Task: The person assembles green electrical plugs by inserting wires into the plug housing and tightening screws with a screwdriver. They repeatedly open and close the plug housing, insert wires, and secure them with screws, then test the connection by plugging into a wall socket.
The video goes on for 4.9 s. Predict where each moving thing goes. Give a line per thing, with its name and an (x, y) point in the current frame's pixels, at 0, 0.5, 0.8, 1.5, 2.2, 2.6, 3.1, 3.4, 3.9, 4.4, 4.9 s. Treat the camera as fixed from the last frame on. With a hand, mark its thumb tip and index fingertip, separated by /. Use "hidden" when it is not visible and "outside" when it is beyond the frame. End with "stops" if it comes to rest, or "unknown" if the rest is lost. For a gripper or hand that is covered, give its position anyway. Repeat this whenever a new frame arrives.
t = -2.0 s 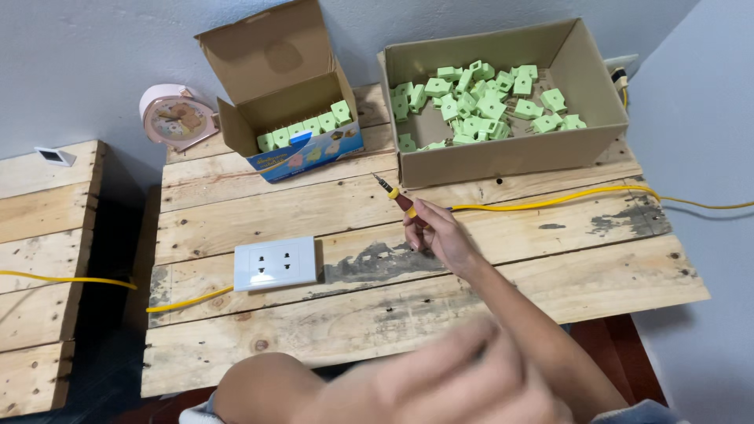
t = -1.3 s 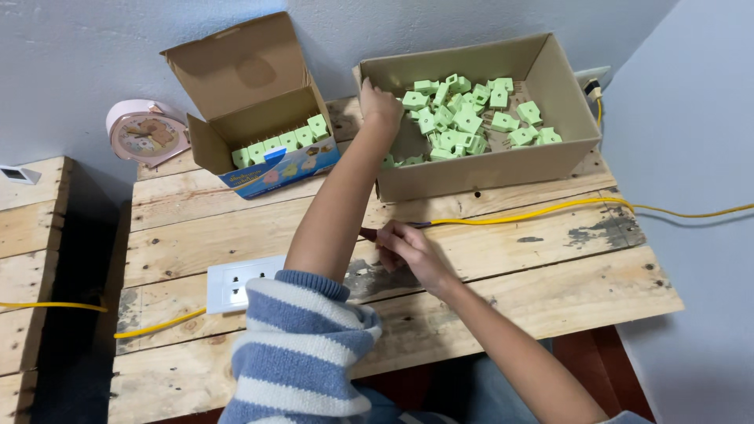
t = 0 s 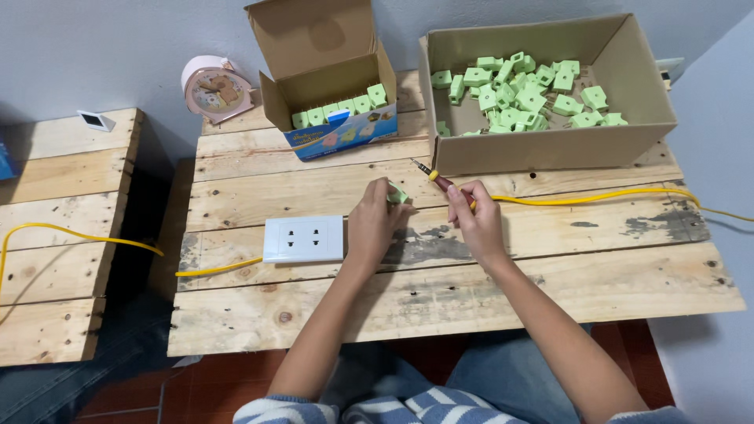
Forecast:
red and yellow screwdriver: (443, 183) (445, 181) (406, 149) (399, 170) stops
right hand: (449, 189)/(450, 202) (444, 184)/(453, 176) (399, 148)/(407, 125) (397, 167)/(405, 142) (394, 167)/(405, 143) (400, 161)/(413, 149) (402, 157)/(400, 144) (408, 154)/(400, 138) (400, 154)/(394, 149) (406, 154)/(403, 151) (411, 156)/(400, 153)

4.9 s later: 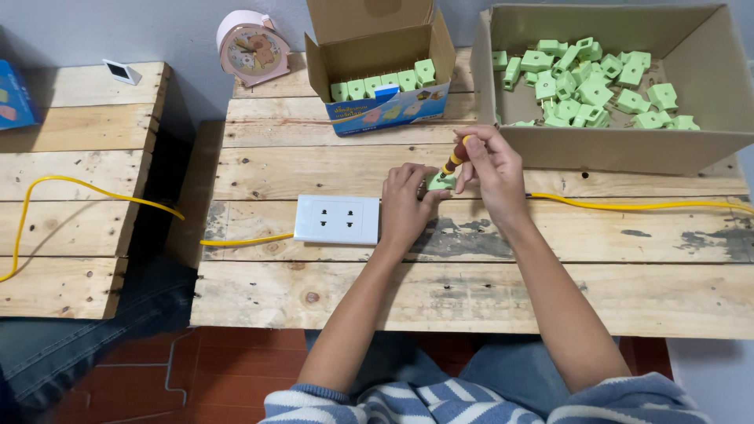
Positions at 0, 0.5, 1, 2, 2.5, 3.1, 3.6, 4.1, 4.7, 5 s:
right hand: (472, 142)/(458, 137) (471, 140)/(455, 124) (474, 138)/(462, 130) (466, 141)/(455, 133) (475, 137)/(458, 131) (473, 138)/(470, 133) (463, 148)/(471, 132) (460, 150)/(461, 134) (456, 149)/(459, 139) (474, 141)/(463, 128)

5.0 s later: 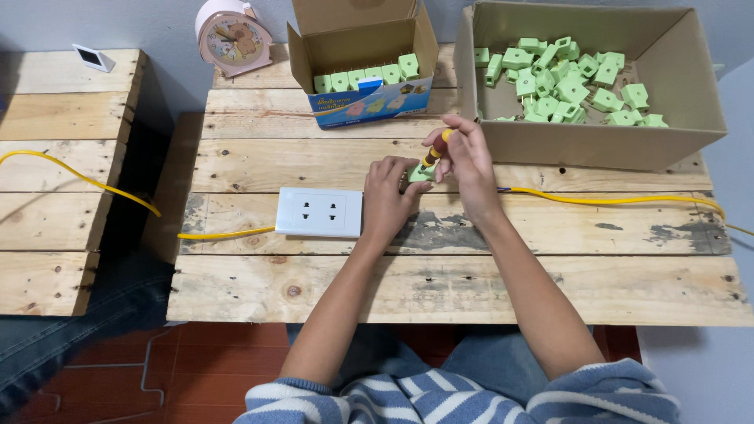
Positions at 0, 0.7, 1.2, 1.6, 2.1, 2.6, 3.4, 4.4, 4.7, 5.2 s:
red and yellow screwdriver: (435, 152) (436, 152) (446, 146) (461, 139) (445, 148) (456, 150) (486, 180) (469, 193) (468, 188) (469, 182)
green plug housing base: (422, 174) (421, 174) (421, 173) (422, 182) (432, 208) (432, 208) (436, 211) (442, 219) stops
green plug housing cover: hidden hidden hidden hidden hidden hidden hidden (438, 210) (424, 194) (432, 203)
left hand: (430, 185)/(417, 164) (426, 186)/(416, 164) (424, 183)/(413, 162) (424, 192)/(413, 172) (427, 188)/(410, 166) (417, 168)/(415, 168) (435, 207)/(429, 189) (444, 227)/(437, 203) (435, 206)/(425, 184) (428, 200)/(429, 196)
right hand: (455, 132)/(444, 120) (428, 148)/(432, 129) (444, 142)/(448, 124) (469, 134)/(471, 118) (449, 141)/(453, 126) (462, 143)/(465, 128) (493, 179)/(495, 171) (463, 202)/(463, 184) (466, 196)/(465, 181) (472, 186)/(468, 173)

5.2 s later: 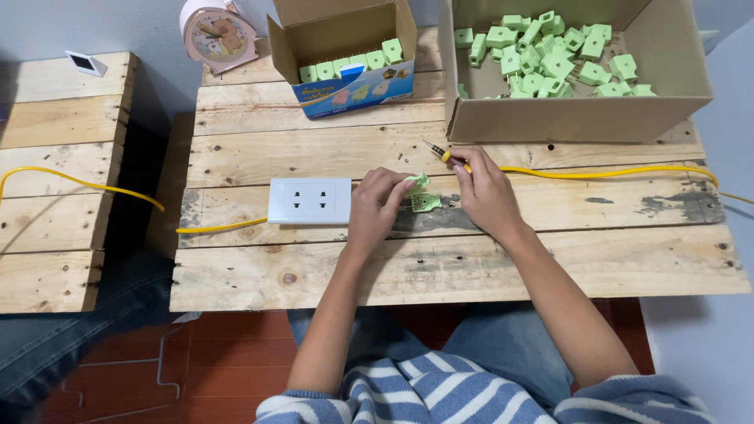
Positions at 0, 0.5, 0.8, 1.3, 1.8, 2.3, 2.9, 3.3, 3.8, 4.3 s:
green plug housing cover: (417, 184) (431, 231) (428, 228) (431, 219) (424, 215) stops
brass plug pin: hidden hidden hidden hidden hidden hidden (405, 170) (412, 135) (415, 142) (413, 143)
left hand: (414, 182)/(415, 178) (432, 222)/(423, 221) (428, 211)/(416, 215) (433, 231)/(430, 209) (406, 200)/(404, 182) (401, 192)/(398, 192) (402, 173)/(399, 172) (407, 138)/(406, 128) (412, 151)/(409, 141) (409, 152)/(407, 142)
right hand: (457, 165)/(452, 153) (456, 165)/(453, 154) (455, 164)/(451, 153) (455, 164)/(451, 154) (455, 162)/(452, 148) (426, 182)/(439, 169) (430, 169)/(438, 168) (437, 164)/(441, 161) stops

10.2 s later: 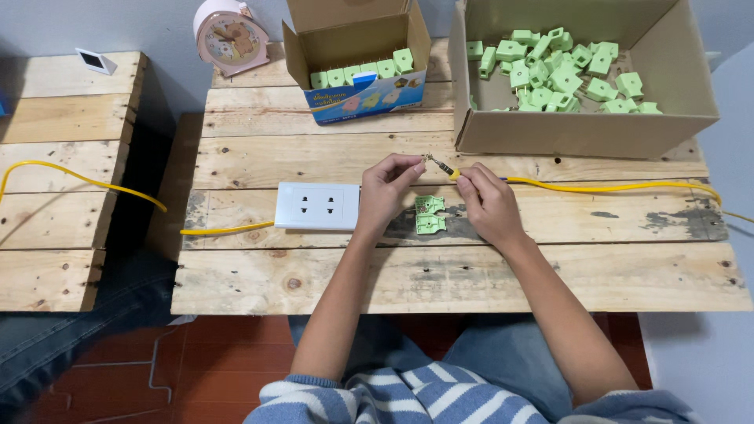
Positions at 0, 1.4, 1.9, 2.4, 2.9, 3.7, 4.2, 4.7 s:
red and yellow screwdriver: (459, 178) (478, 162) (479, 159) (460, 169) (461, 167) (461, 170) stops
brass plug pin: (424, 158) (412, 185) (413, 185) (413, 185) (413, 185) hidden hidden hidden
brass plug pin: hidden hidden hidden (415, 188) (426, 139) (433, 146) (430, 153) (432, 154)
left hand: (425, 166)/(423, 157) (403, 194)/(404, 189) (412, 206)/(410, 207) (417, 192)/(415, 195) (418, 144)/(418, 145) (430, 153)/(430, 145) (427, 162)/(426, 155) (429, 164)/(429, 155)
right hand: (458, 176)/(454, 179) (486, 152)/(474, 152) (489, 145)/(475, 158) (464, 158)/(454, 177) (465, 163)/(456, 171) (461, 163)/(452, 174) (454, 175)/(464, 172) (465, 170)/(468, 171)

